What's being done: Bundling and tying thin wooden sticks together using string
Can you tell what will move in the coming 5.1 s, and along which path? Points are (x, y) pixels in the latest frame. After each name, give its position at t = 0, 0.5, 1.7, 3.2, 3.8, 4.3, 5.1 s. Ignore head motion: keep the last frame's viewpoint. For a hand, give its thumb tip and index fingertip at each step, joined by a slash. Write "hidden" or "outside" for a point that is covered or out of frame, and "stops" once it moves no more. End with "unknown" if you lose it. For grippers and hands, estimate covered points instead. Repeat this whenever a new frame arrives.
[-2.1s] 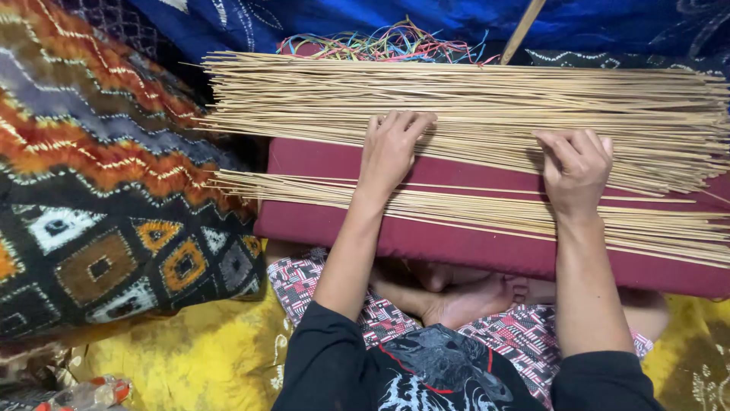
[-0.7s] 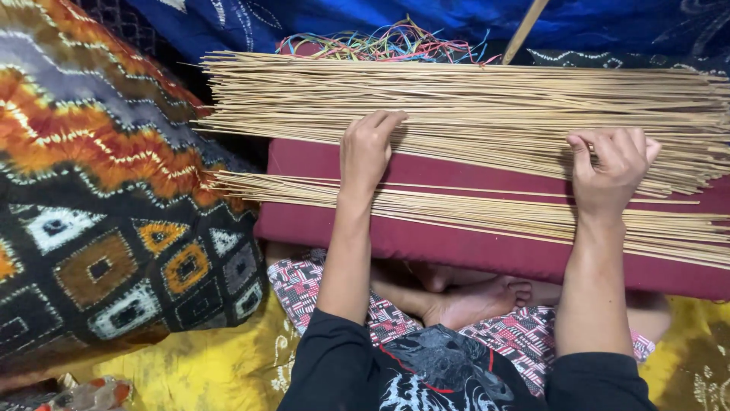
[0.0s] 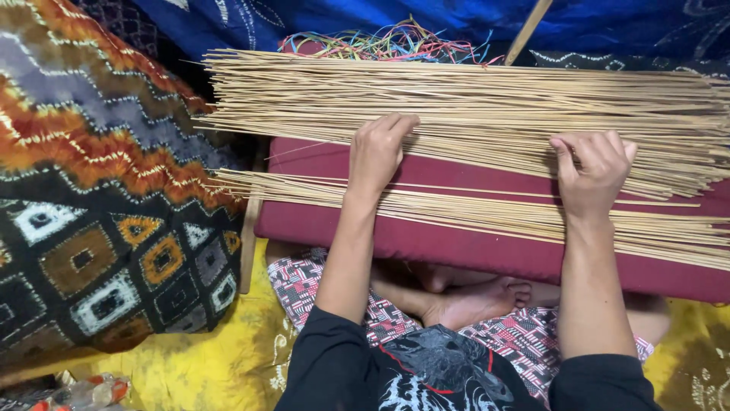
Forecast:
thin wooden stick: (462, 129) (445, 130) (388, 135) (330, 154) (371, 150) (452, 186) hidden
left hand: (394, 133)/(416, 122) (410, 135)/(427, 129) (406, 137)/(425, 127) (460, 158)/(463, 160) (446, 152)/(450, 149) (395, 186)/(394, 179) (405, 206)/(399, 192)
right hand: (552, 135)/(556, 143) (528, 141)/(534, 149) (538, 138)/(540, 140) (494, 164)/(493, 162) (524, 150)/(526, 137) (612, 201)/(601, 192) (586, 209)/(583, 201)

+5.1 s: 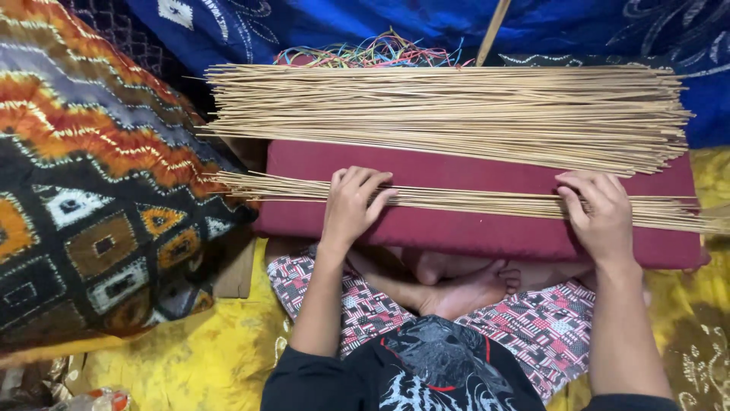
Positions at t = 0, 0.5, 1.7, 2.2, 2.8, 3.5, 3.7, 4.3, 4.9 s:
thin wooden stick: hidden (447, 119) (342, 156) (363, 162) (380, 157) (388, 158) (407, 150) (436, 154) (454, 152)
left hand: (397, 191)/(391, 178) (419, 125)/(415, 119) (456, 165)/(458, 158) (443, 158)/(453, 157) (443, 154)/(451, 152) (438, 155)/(447, 152) (427, 152)/(435, 152) (437, 157)/(447, 154) (429, 154)/(441, 148)
right hand: (562, 187)/(559, 179) (516, 120)/(521, 119) (483, 164)/(482, 163) (487, 159)/(485, 157) (489, 160)/(484, 157) (485, 161)/(479, 157) (496, 155)/(491, 151) (477, 159)/(471, 156) (479, 157)/(477, 155)

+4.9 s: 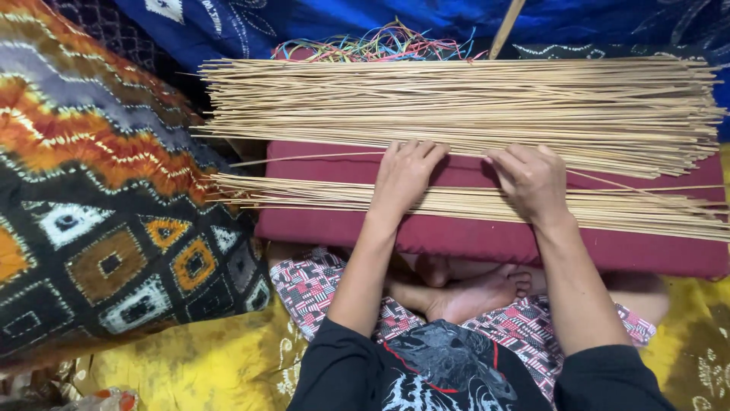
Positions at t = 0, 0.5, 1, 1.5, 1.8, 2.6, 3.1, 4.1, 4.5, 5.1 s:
thin wooden stick: (462, 154) (481, 156) (516, 160) (543, 167) (561, 170) (581, 183) (586, 179) (596, 172) (595, 172) (571, 168)
left hand: (435, 156)/(448, 150) (429, 154)/(440, 149) (441, 158)/(454, 153) (437, 157)/(453, 153) (441, 157)/(453, 153) (440, 161)/(461, 156) (439, 161)/(461, 154) (430, 153)/(436, 145) (425, 147)/(432, 143) (439, 156)/(446, 155)
right hand: (489, 160)/(487, 157) (492, 155)/(491, 149) (482, 162)/(480, 158) (484, 161)/(481, 157) (481, 161)/(480, 157) (478, 164)/(473, 161) (485, 162)/(483, 160) (496, 155)/(495, 156) (502, 152)/(499, 151) (484, 159)/(486, 152)

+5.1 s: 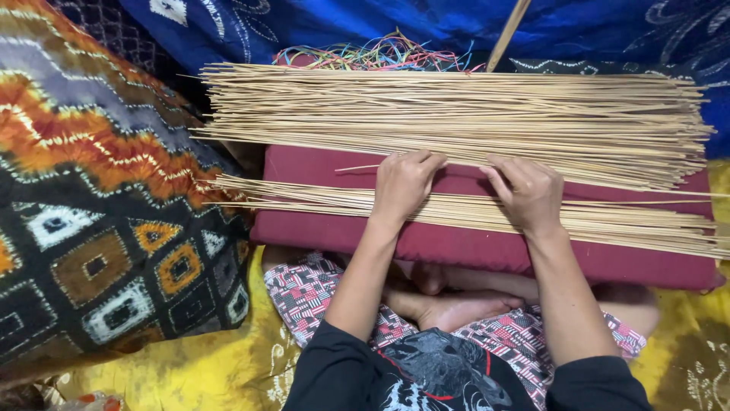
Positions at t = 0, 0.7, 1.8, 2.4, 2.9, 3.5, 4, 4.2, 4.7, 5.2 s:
thin wooden stick: (567, 180) (528, 176) (457, 163) (440, 163) (426, 163) (405, 160) (377, 158) (382, 152) (369, 151) (371, 152)
left hand: (438, 165)/(446, 165) (448, 169)/(447, 165) (431, 162)/(436, 159) (446, 167)/(444, 164) (441, 165)/(440, 163) (454, 168)/(451, 166) (429, 156)/(430, 155) (441, 164)/(439, 156) (428, 152)/(422, 153) (427, 154)/(421, 153)

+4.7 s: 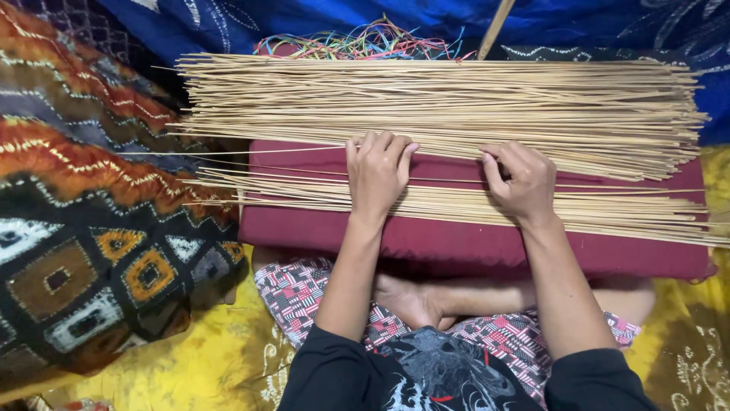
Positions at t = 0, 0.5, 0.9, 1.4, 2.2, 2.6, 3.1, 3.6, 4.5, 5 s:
thin wooden stick: (356, 146) (358, 147) (361, 149) (343, 153) (338, 148) (326, 157) (365, 154) (454, 179) hidden hidden
left hand: (417, 146)/(411, 147) (417, 148)/(410, 147) (416, 146)/(412, 146) (429, 155)/(425, 155) (429, 155)/(425, 151) (445, 163)/(446, 157) (424, 158)/(424, 151) (388, 177)/(393, 172) (402, 160)/(403, 153) (419, 134)/(424, 133)
right hand: (482, 155)/(479, 151) (485, 157)/(479, 152) (484, 154)/(478, 151) (476, 159)/(474, 154) (476, 157)/(477, 153) (467, 164)/(467, 162) (500, 155)/(498, 150) (566, 188)/(559, 186) (530, 160)/(527, 151) (510, 139)/(517, 132)

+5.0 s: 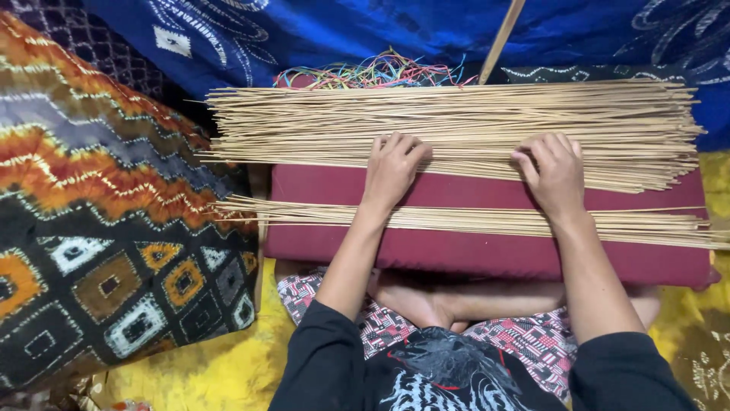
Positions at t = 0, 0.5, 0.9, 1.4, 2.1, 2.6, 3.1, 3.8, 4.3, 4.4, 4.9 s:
thin wooden stick: hidden (400, 157) (349, 176) (334, 187) (353, 186) (358, 182) (380, 175) (415, 178) (436, 175) (449, 175) (471, 176)
left hand: (426, 154)/(431, 153) (399, 158)/(400, 155) (448, 179)/(448, 177) (441, 178)/(444, 175) (438, 176)/(441, 175) (439, 179)/(438, 178) (429, 174)/(432, 174) (437, 177)/(439, 177) (431, 180)/(438, 179) stops
right hand: (512, 155)/(518, 148) (529, 164)/(530, 160) (490, 177)/(490, 174) (488, 178)/(489, 176) (484, 180)/(482, 177) (482, 182)/(480, 175) (483, 179)/(482, 171) (484, 183)/(482, 178) (481, 179)/(482, 178) stops

